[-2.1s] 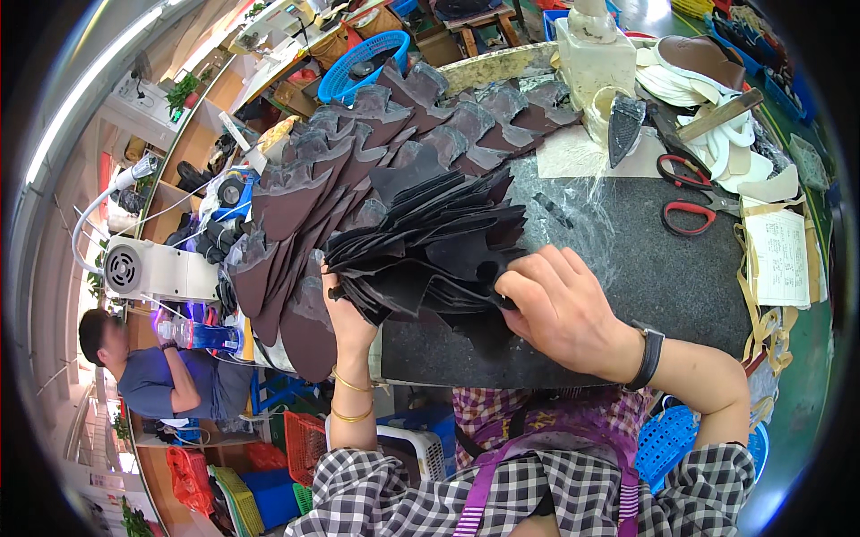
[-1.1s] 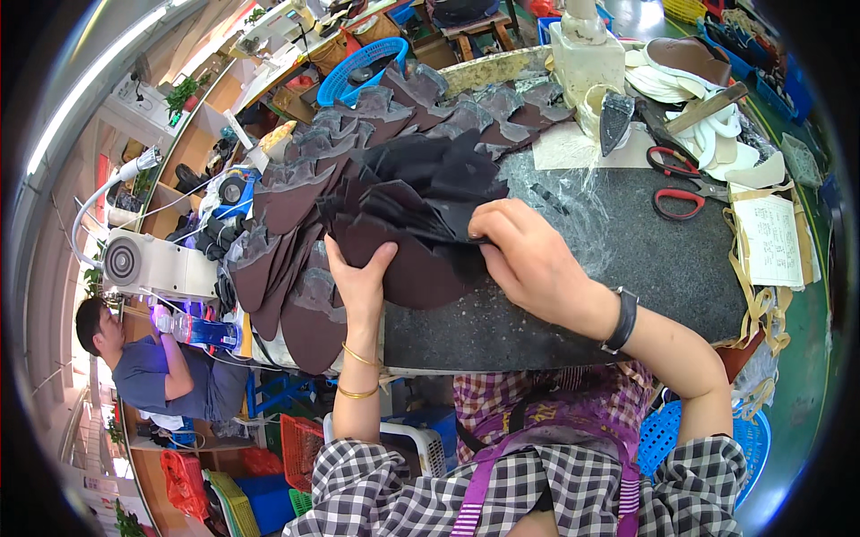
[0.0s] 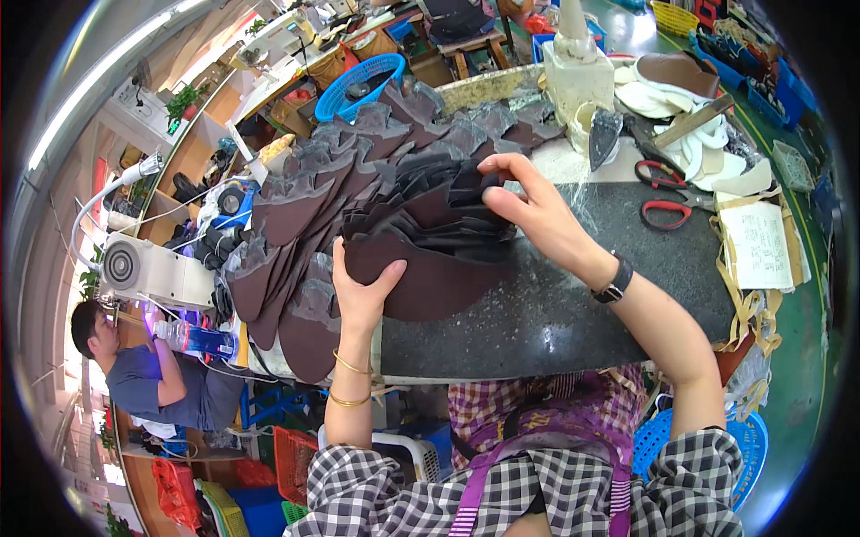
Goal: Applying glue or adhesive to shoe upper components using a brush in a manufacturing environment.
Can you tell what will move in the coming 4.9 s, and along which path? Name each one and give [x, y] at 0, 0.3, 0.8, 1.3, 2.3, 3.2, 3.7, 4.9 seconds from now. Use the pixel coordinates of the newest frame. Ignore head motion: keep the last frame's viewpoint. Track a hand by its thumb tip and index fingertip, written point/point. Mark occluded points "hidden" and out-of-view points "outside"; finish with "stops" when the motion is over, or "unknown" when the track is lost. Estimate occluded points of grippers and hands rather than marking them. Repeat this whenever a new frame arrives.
stack of brown shoe uppers: [427, 239] [436, 227] [431, 234] [434, 236] [433, 233] [449, 268] [460, 254] [501, 250]
left hand: [404, 265]/[368, 231] [406, 245]/[367, 219] [415, 250]/[376, 237] [416, 265]/[370, 248] [418, 275]/[374, 244] [467, 303]/[392, 197] [438, 290]/[402, 219] [560, 300]/[579, 207]
right hand: [482, 208]/[484, 172] [519, 251]/[536, 189] [481, 253]/[484, 237] [503, 243]/[503, 219] [482, 244]/[472, 221] [478, 296]/[416, 191] [474, 196]/[466, 177] [613, 210]/[605, 212]

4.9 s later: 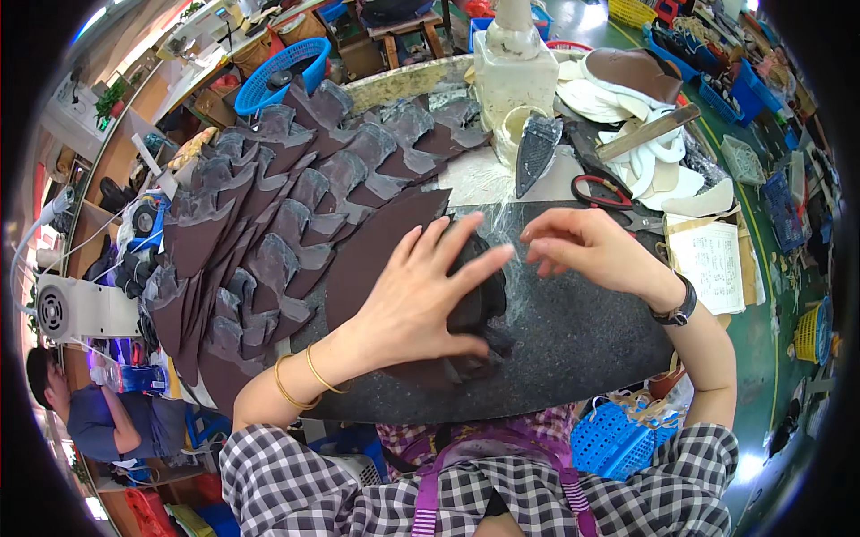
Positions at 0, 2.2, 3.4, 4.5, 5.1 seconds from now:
stack of brown shoe uppers: [410, 279] [427, 293] stops
black glue brush: [536, 152] [512, 309] [443, 194] [523, 144] [533, 98]
brown shoe upper piece: [396, 275] [421, 291] [421, 291] [266, 231] hidden
left hand: [476, 341]/[498, 240] [434, 375]/[431, 319] [447, 379]/[435, 324] [235, 263]/[252, 268] [409, 367]/[421, 309]
right hand: [540, 242]/[531, 239] [509, 318]/[515, 290] [459, 217]/[466, 197] [521, 136]/[534, 136] [515, 104]/[542, 101]

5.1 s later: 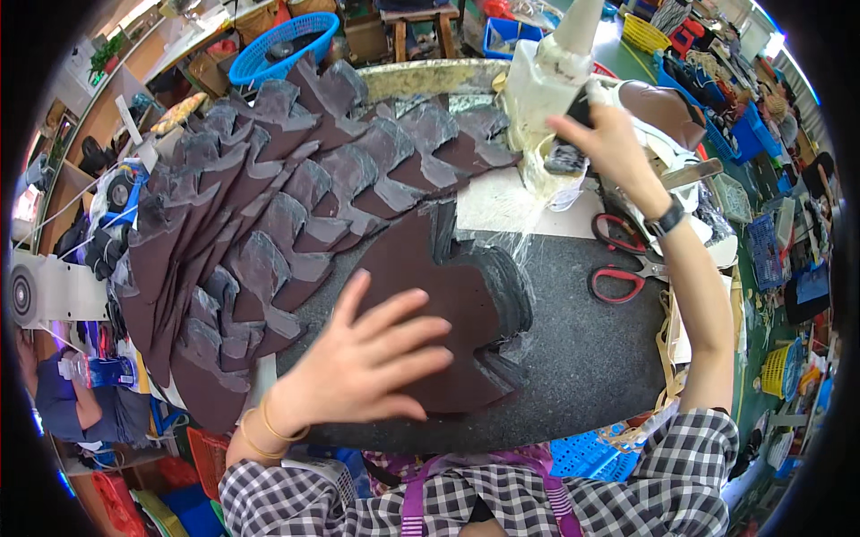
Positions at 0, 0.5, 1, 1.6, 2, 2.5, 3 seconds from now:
black glue brush: [574, 130] [554, 281] [540, 349] [514, 344] [452, 166] [543, 295] [602, 261]
brown shoe upper piece: [423, 309] [423, 309] [423, 309] [423, 309] [423, 309] [412, 311] [215, 220]
left hand: [411, 400]/[430, 344] [439, 428]/[459, 368] [437, 415]/[445, 361] [443, 414]/[436, 362] [443, 420]/[436, 375] [430, 401]/[447, 359] [202, 282]/[204, 276]
right hand: [549, 130]/[572, 130] [544, 289]/[553, 276] [542, 372]/[556, 351] [503, 350]/[508, 322] [423, 174]/[467, 173] [547, 303]/[530, 278] [606, 264]/[612, 242]

